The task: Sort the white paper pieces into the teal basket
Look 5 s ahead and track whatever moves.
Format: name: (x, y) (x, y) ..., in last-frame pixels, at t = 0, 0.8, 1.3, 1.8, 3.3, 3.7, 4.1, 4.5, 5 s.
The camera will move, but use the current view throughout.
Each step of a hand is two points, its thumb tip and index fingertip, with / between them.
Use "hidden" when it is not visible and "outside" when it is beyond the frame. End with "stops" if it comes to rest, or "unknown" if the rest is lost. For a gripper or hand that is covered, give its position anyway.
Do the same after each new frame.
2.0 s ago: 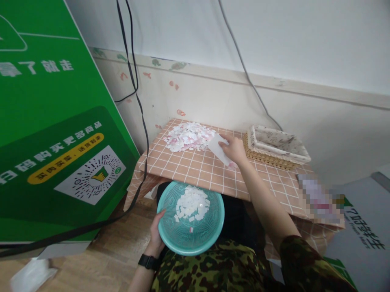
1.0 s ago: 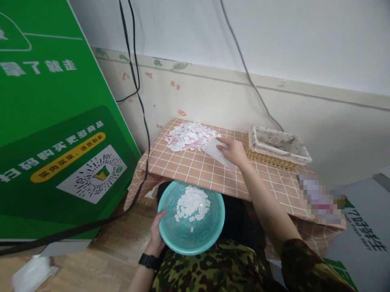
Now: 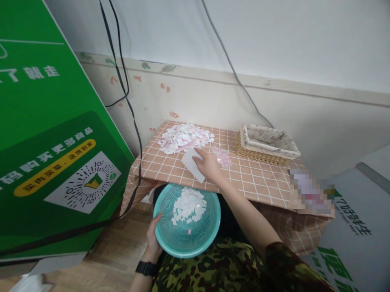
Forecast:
white scraper card: (194, 164) (219, 151) (220, 148) (219, 151) (206, 158) (205, 158) (212, 157) (205, 159) (214, 157)
right hand: (196, 157)/(196, 148) (226, 144)/(223, 141) (227, 143)/(224, 140) (227, 146)/(224, 142) (214, 151)/(211, 146) (212, 150)/(209, 146) (220, 151)/(216, 147) (212, 152)/(208, 147) (220, 150)/(217, 146)

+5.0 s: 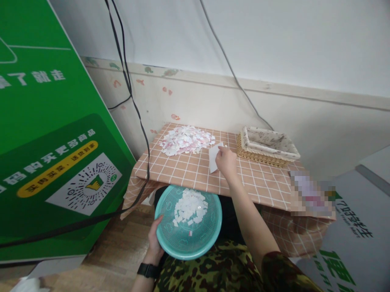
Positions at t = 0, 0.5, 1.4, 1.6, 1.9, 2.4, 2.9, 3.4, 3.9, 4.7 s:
white scraper card: (214, 158) (215, 159) (202, 151) (201, 149) (202, 147) (203, 147) (201, 146) (200, 149) (206, 148) (206, 154)
right hand: (221, 152)/(217, 148) (220, 153)/(217, 149) (206, 156)/(204, 151) (204, 151)/(203, 151) (206, 147)/(204, 145) (205, 148)/(204, 146) (204, 148)/(202, 145) (205, 149)/(204, 150) (209, 149)/(210, 149) (209, 152)/(214, 156)

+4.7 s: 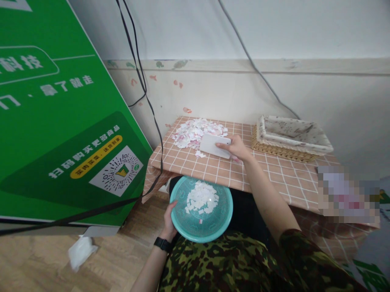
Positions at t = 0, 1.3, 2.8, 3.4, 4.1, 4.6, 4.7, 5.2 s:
white scraper card: (215, 146) (216, 148) (220, 148) (218, 151) (218, 149) (220, 149) (220, 151) (224, 163)
small bunch of white paper pieces: (200, 154) (200, 155) (203, 159) (202, 160) (203, 161) (206, 163) stops
right hand: (218, 145)/(224, 148) (218, 145)/(222, 147) (222, 146)/(224, 146) (219, 150)/(220, 147) (221, 148)/(223, 147) (223, 149)/(226, 150) (223, 151)/(225, 152) (228, 164)/(229, 169)

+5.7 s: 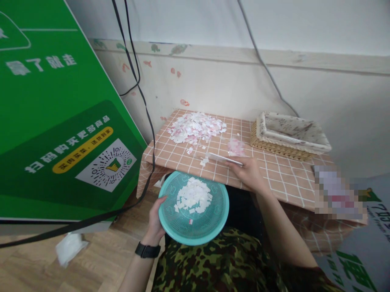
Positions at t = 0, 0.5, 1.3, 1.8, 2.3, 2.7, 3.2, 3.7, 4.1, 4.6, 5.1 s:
teal plastic basket: (194, 208) (193, 208) (194, 208) (194, 208) (195, 208) (194, 208) (193, 208) (191, 208) (188, 207) (183, 207) (184, 208)
white scraper card: (224, 160) (218, 146) (217, 147) (218, 157) (221, 170) (221, 167) (211, 175) (202, 160) (204, 151) (198, 148) (190, 158)
small bunch of white paper pieces: (204, 161) (204, 162) (204, 162) (203, 162) (201, 169) (201, 169) (196, 179) hidden hidden hidden hidden
left hand: (168, 198)/(173, 196) (169, 197)/(173, 194) (169, 197)/(173, 194) (170, 199)/(173, 195) (169, 196)/(174, 193) (169, 197)/(173, 194) (169, 197)/(173, 194) (165, 197)/(169, 195) (163, 197)/(167, 194) (158, 199)/(163, 196) (160, 198)/(164, 196)
right hand: (228, 163)/(223, 160) (222, 149)/(219, 148) (220, 148)/(221, 150) (221, 159)/(220, 163) (224, 173)/(219, 170) (224, 169)/(219, 166) (216, 179)/(208, 174) (207, 162)/(206, 165) (208, 153)/(208, 156) (202, 148)/(205, 153) (193, 159)/(194, 163)

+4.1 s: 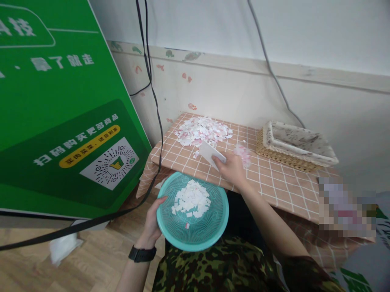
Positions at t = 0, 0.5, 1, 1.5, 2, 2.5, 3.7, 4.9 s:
teal plastic basket: (193, 211) (188, 211) (188, 212) (190, 211) (190, 211) (190, 211) (186, 206) (185, 206)
white scraper card: (212, 155) (207, 152) (199, 161) (216, 159) (219, 156) (215, 157) (210, 155) (209, 154)
left hand: (168, 199)/(173, 196) (164, 200)/(168, 197) (166, 200)/(169, 198) (166, 200)/(169, 198) (167, 200)/(171, 197) (166, 200)/(170, 197) (161, 196)/(165, 194) (161, 196)/(165, 194)
right hand: (216, 157)/(216, 161) (211, 152)/(212, 157) (202, 163)/(202, 167) (219, 158)/(220, 164) (223, 156)/(223, 161) (219, 156)/(221, 163) (213, 155)/(214, 159) (212, 155)/(215, 161)

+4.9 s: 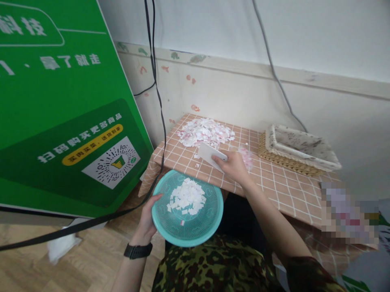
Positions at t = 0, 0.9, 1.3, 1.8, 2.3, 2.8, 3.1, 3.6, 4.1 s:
white scraper card: (212, 156) (214, 157) (219, 160) (210, 157) (203, 157) (208, 166) (213, 164) (209, 167) (206, 167)
few white paper scraps: (196, 157) (196, 157) (196, 157) (196, 157) (193, 165) (193, 166) (194, 167) (192, 169) hidden
left hand: (163, 197)/(167, 195) (164, 196)/(167, 195) (163, 197)/(167, 196) (160, 194)/(164, 190) (159, 189)/(161, 188) (161, 191)/(164, 190) stops
right hand: (216, 157)/(218, 163) (218, 158)/(221, 163) (223, 161)/(224, 166) (214, 160)/(212, 161) (208, 159)/(205, 159) (213, 168)/(208, 167) (218, 166)/(215, 166) (214, 170)/(210, 171) (210, 168)/(209, 172)

